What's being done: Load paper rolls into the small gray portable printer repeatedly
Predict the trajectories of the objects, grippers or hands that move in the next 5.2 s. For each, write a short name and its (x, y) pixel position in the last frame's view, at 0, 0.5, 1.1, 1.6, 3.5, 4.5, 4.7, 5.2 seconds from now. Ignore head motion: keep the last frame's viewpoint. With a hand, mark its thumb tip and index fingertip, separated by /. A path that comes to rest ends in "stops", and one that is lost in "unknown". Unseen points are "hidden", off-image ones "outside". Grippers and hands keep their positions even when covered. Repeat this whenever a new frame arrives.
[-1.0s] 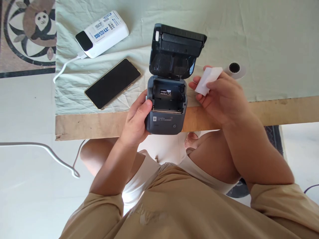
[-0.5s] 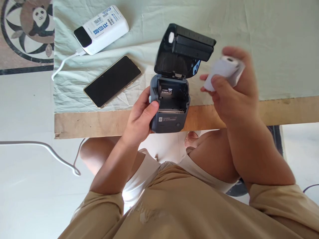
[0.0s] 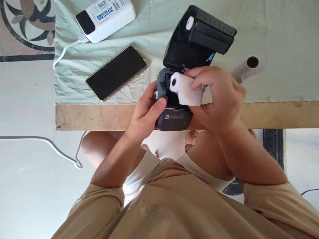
small gray portable printer: (174, 100) (174, 98) (177, 98) (178, 99) (178, 99) (172, 95) (167, 92) (169, 96)
white paper roll with narrow core: (186, 88) (177, 105) (179, 108) (177, 120) (174, 118) (231, 72) (228, 77) (206, 83)
left hand: (158, 95)/(167, 83) (164, 103)/(166, 84) (175, 114)/(164, 88) (171, 123)/(162, 84) (150, 77)/(158, 70) (155, 86)/(160, 79) (144, 79)/(158, 80) (149, 84)/(160, 82)
right hand: (185, 93)/(185, 92) (181, 115)/(181, 122) (222, 75)/(214, 56) (184, 113)/(190, 75) (183, 118)/(191, 77) (221, 82)/(218, 68) (203, 83)/(213, 76) (194, 94)/(202, 71)

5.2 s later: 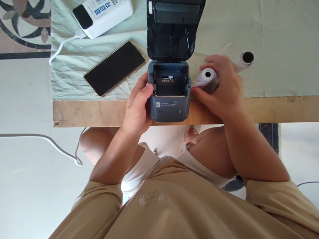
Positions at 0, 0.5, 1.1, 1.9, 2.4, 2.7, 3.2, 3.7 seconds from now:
small gray portable printer: (169, 90) (170, 90) (172, 90) (173, 91) (175, 93) (174, 94) (175, 92) (177, 92)
white paper roll with wide black core: (243, 62) (236, 63) (254, 61) (241, 65) (201, 83) (183, 84) (174, 99) (179, 105)
left hand: (150, 78)/(160, 76) (152, 77)/(160, 74) (153, 81)/(160, 73) (154, 80)/(160, 72) (166, 93)/(164, 71) (165, 94)/(162, 73) (167, 104)/(163, 72) (174, 108)/(163, 73)
right hand: (193, 90)/(201, 67) (227, 83)/(232, 52) (255, 61)/(260, 44) (246, 59)/(235, 56) (186, 95)/(192, 80) (183, 86)/(181, 89) (170, 114)/(173, 118) (205, 82)/(210, 54)

